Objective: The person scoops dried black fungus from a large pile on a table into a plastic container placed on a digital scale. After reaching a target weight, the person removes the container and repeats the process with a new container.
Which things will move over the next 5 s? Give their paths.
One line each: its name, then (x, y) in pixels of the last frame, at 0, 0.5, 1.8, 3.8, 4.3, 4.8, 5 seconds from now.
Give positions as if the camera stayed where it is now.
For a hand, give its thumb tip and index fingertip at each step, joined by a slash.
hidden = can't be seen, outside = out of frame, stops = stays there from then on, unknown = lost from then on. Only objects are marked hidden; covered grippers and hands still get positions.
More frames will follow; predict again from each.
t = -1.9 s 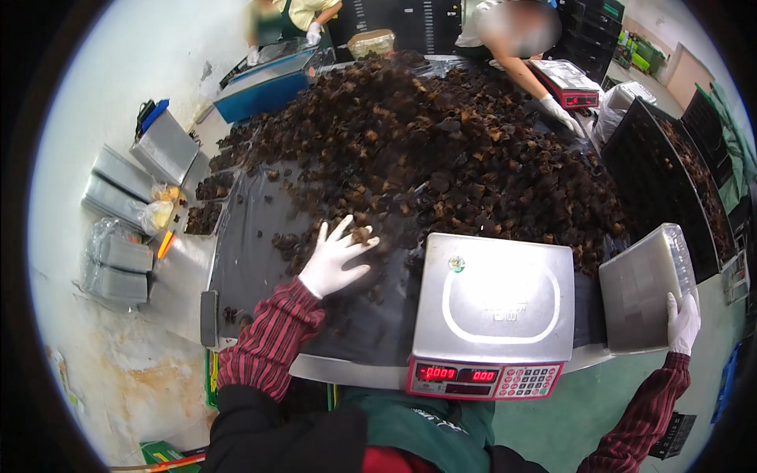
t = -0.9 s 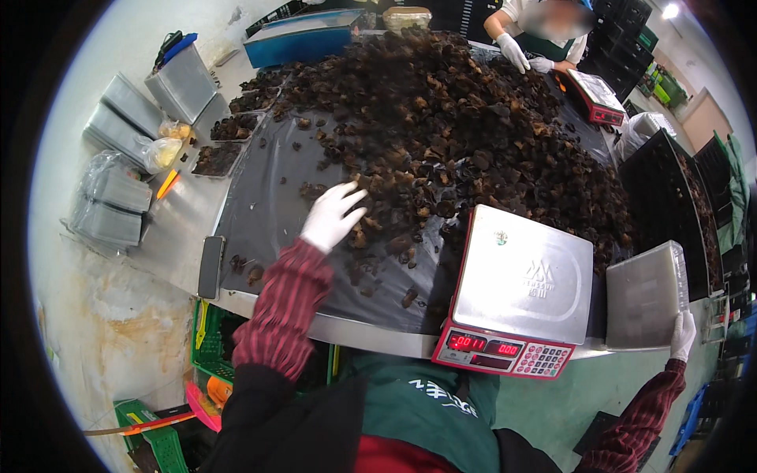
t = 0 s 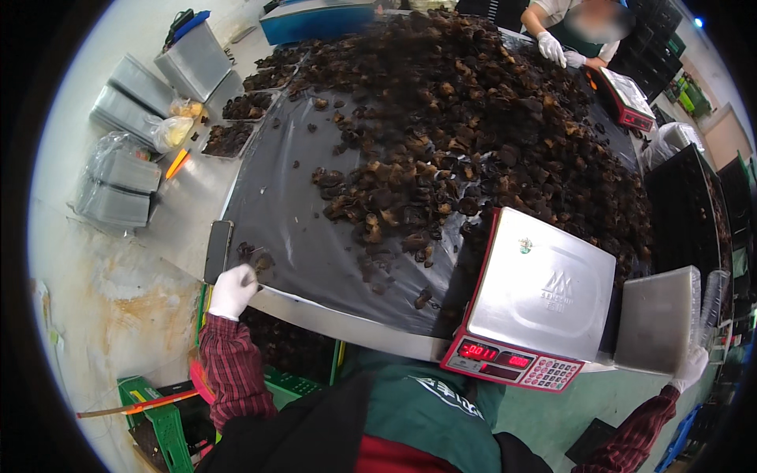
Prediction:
clear plastic container: (712, 310) (593, 271) (553, 288) stops
piece of dried black fungus: hidden hidden hidden hidden (271, 240) (252, 301) (252, 301)
left hand: (252, 284)/(252, 278) (407, 197)/(404, 166) (375, 241)/(374, 229) (387, 180)/(389, 167) (279, 243)/(283, 231) (331, 229)/(334, 204) (352, 215)/(352, 204)
right hand: (702, 347)/(700, 349) (584, 338)/(584, 327) (583, 332)/(585, 328) (598, 335)/(601, 329) (599, 338)/(602, 332) (596, 341)/(600, 338) (593, 344)/(596, 343)

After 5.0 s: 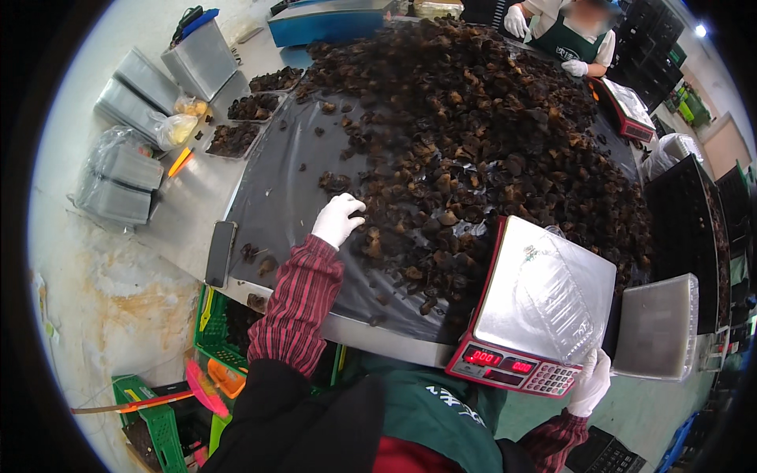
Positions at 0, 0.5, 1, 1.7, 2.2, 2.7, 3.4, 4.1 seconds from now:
clear plastic container: (558, 296) (557, 294) (542, 286) (526, 280) (530, 281) (533, 283) (522, 268) (530, 276)
left hand: (361, 220)/(361, 208) (379, 260)/(384, 231) (443, 243)/(449, 221) (399, 315)/(400, 307) (447, 283)/(459, 253) (436, 232)/(443, 226) (522, 300)/(542, 278) (380, 191)/(375, 163)
right hand: (594, 352)/(597, 352) (583, 348)/(591, 342) (582, 333)/(592, 321) (585, 329)/(591, 320) (589, 339)/(596, 330) (579, 331)/(587, 321) (536, 312)/(559, 292) (599, 334)/(607, 323)

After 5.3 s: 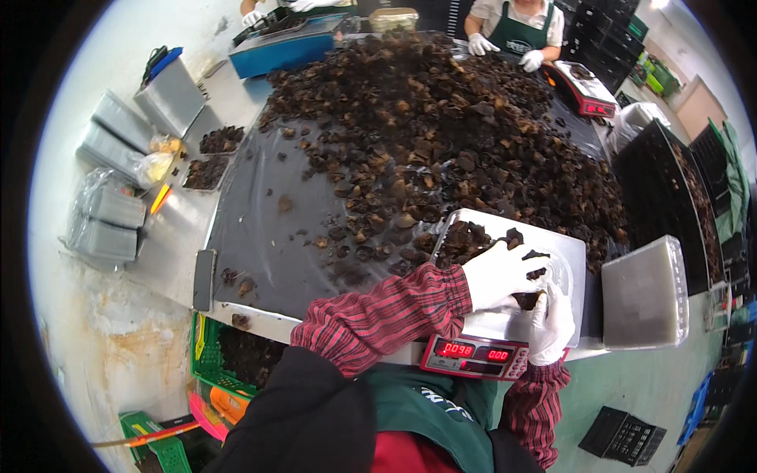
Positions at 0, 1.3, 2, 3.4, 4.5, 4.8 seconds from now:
clear plastic container: (494, 260) (503, 265) (506, 272) (493, 288) (300, 240) (202, 220)
left hand: (521, 298)/(542, 282) (435, 229)/(445, 216) (479, 212)/(489, 205) (432, 248)/(437, 235) (267, 249)/(267, 251) (186, 243)/(185, 245)
right hand: (546, 297)/(550, 283) (562, 320)/(569, 312) (561, 327)/(563, 323) (556, 333)/(542, 334) (422, 304)/(411, 309) (449, 287)/(437, 297)

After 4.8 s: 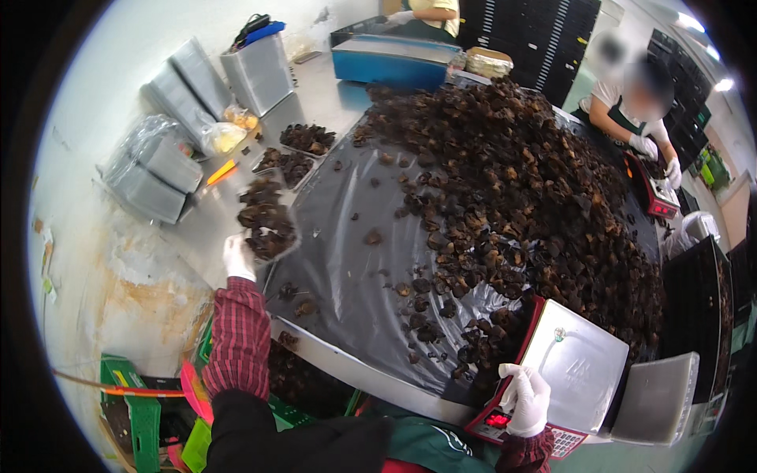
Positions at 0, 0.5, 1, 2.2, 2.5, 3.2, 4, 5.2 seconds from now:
clear plastic container: (267, 218) (261, 197) (298, 161) stops
clear plastic container: hidden hidden hidden hidden hidden hidden (580, 372) (542, 344)
left hand: (241, 234)/(240, 237) (251, 208)/(250, 211) (371, 184)/(376, 170) (456, 267)/(460, 243) (447, 329)/(456, 316) (470, 327)/(485, 299) (458, 345)/(479, 310) (561, 387)/(588, 371)
right hand: (521, 369)/(506, 374) (561, 371)/(547, 374) (636, 397)/(637, 392) (681, 415)/(677, 419) (680, 419)/(678, 419) (680, 419)/(676, 420) (572, 408)/(575, 399) (585, 393)/(595, 383)

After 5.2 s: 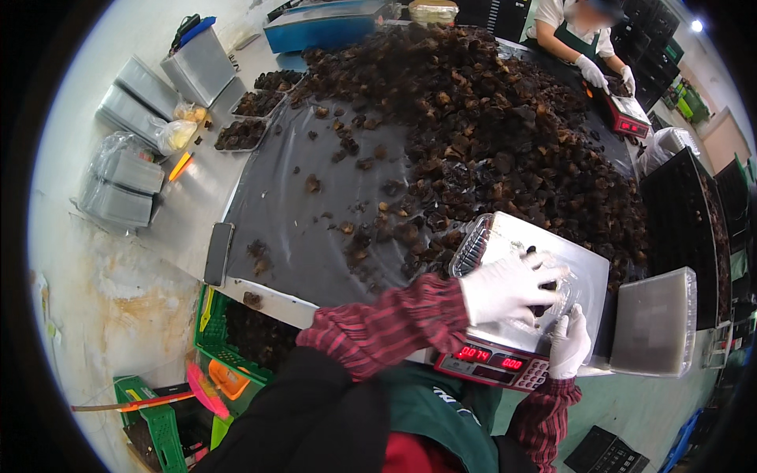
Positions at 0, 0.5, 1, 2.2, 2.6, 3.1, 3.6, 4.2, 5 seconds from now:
left hand: (528, 308)/(557, 287) (377, 248)/(379, 236) (412, 269)/(425, 250) (440, 209)/(447, 201) (512, 247)/(524, 240) (458, 229)/(467, 208) (418, 221)/(420, 210) (448, 243)/(463, 230) (283, 302)/(285, 285)
right hand: (566, 318)/(577, 306) (575, 323)/(579, 315) (569, 324)/(575, 316) (573, 325)/(584, 312) (568, 314)/(585, 297) (560, 301)/(567, 291) (548, 292)/(562, 275) (579, 303)/(580, 303) (547, 268)/(549, 256)

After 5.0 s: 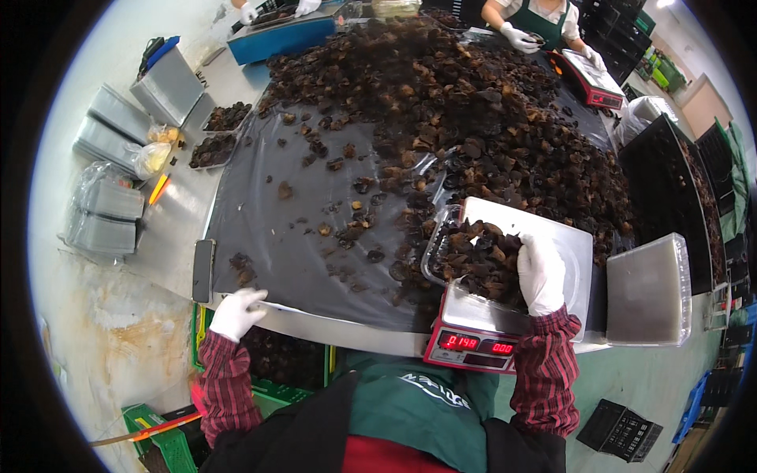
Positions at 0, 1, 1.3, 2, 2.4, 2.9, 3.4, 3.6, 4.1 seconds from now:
clear plastic container: (483, 258) (490, 261) (492, 263) (492, 266) (492, 266) (406, 265) (225, 210) (201, 213) (208, 183)
left hand: (270, 312)/(270, 295) (410, 221)/(412, 215) (463, 215)/(469, 207) (469, 208)/(481, 200) (483, 223)/(481, 215) (375, 249)/(371, 250) (204, 234)/(204, 234) (193, 228)/(193, 230) (198, 198)/(197, 199)
right hand: (525, 248)/(526, 236) (564, 304)/(570, 291) (560, 304)/(566, 293) (558, 313)/(559, 309) (513, 316)/(494, 324) (463, 287)/(449, 302) (448, 270)/(432, 282) (478, 266)/(461, 274) (515, 269)/(499, 276)

